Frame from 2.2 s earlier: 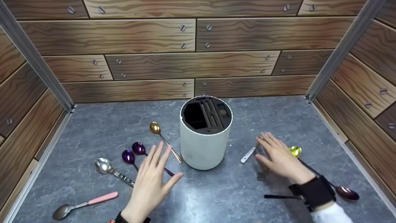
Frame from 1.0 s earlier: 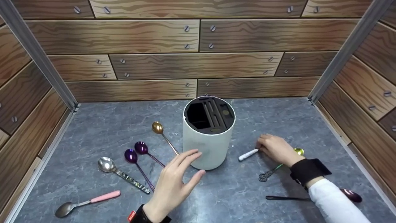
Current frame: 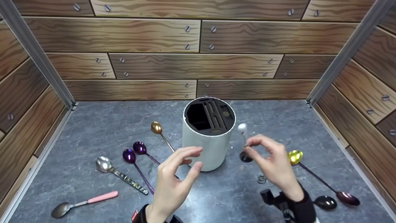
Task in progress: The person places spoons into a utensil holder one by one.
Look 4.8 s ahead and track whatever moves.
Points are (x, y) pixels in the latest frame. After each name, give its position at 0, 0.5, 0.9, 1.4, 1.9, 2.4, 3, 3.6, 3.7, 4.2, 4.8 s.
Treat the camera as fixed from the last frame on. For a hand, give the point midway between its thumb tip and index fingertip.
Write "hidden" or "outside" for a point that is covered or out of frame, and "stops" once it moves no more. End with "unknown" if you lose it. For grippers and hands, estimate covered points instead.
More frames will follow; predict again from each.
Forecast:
white-handled steel spoon: (244, 141) (226, 157) (218, 164) (218, 166) (218, 167) (219, 169) (219, 151) (225, 154) (228, 157) (232, 159) (231, 164)
left hand: (207, 157) (211, 158) (213, 160) (215, 167) (214, 171) (218, 173) (214, 162) (223, 166) (226, 168) (230, 171) (231, 173)
right hand: (249, 150) (231, 164) (224, 167) (223, 169) (225, 168) (227, 170) (268, 139) (244, 152) (242, 153) (240, 154) (238, 159)

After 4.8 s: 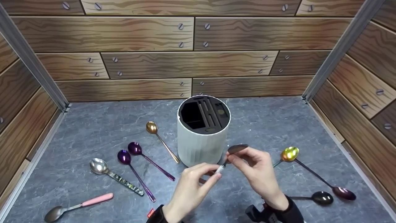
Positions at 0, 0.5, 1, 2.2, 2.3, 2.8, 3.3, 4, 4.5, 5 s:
white-handled steel spoon: (226, 162) (238, 156) (238, 156) (226, 157) (227, 154) (214, 110) (195, 97) (191, 107) (189, 108) (187, 104)
left hand: (227, 172) (182, 138) (181, 115) (185, 112) stops
right hand: (234, 157) (247, 151) (246, 151) (234, 153) (234, 149) (222, 108) (200, 92) (196, 105) (197, 109) (199, 111)

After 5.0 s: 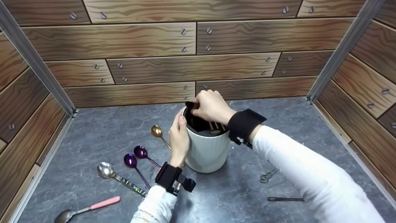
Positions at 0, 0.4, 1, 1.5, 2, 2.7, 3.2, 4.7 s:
white-handled steel spoon: (191, 107) (190, 107) (190, 112) (190, 114) (193, 120) stops
left hand: (190, 115) (190, 115) (188, 116) (188, 116) (189, 116) (181, 121) (177, 138) (265, 178)
right hand: (203, 114) (203, 116) (201, 121) (201, 122) (202, 126) (225, 117) (261, 143) (287, 162)

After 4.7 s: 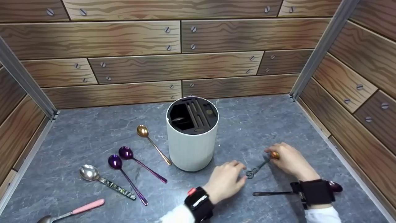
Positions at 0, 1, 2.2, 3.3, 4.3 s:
iridescent gold-green spoon with ornate handle: (262, 164) (263, 167) (243, 161) (241, 140) (246, 150)
left hand: (250, 173) (252, 175) (237, 171) (234, 163) (239, 169)
right hand: (271, 158) (269, 165) (250, 159) (253, 145) (254, 147)

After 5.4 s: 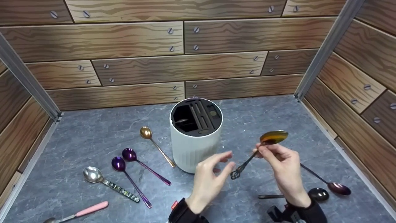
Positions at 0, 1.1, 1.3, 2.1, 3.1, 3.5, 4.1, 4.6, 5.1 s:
iridescent gold-green spoon with ornate handle: (254, 155) (254, 154) (255, 154) (250, 148) (228, 94) (204, 87) (189, 91) (184, 98) (183, 104)
left hand: (238, 159) (171, 130) (171, 124) (180, 110) stops
right hand: (262, 150) (262, 151) (262, 152) (258, 144) (234, 92) (210, 84) (193, 87) (188, 96) (189, 106)

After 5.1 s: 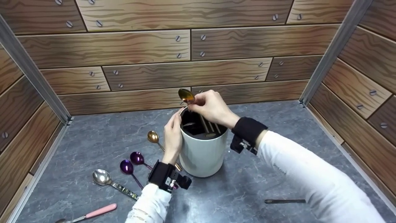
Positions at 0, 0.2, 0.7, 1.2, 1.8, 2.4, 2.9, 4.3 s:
left hand: (187, 114) (187, 114) (186, 115) (186, 115) (187, 114) (187, 115) (187, 115) (217, 145)
right hand: (195, 111) (196, 115) (195, 119) (193, 121) (196, 124) (198, 131) (203, 124) (257, 144)

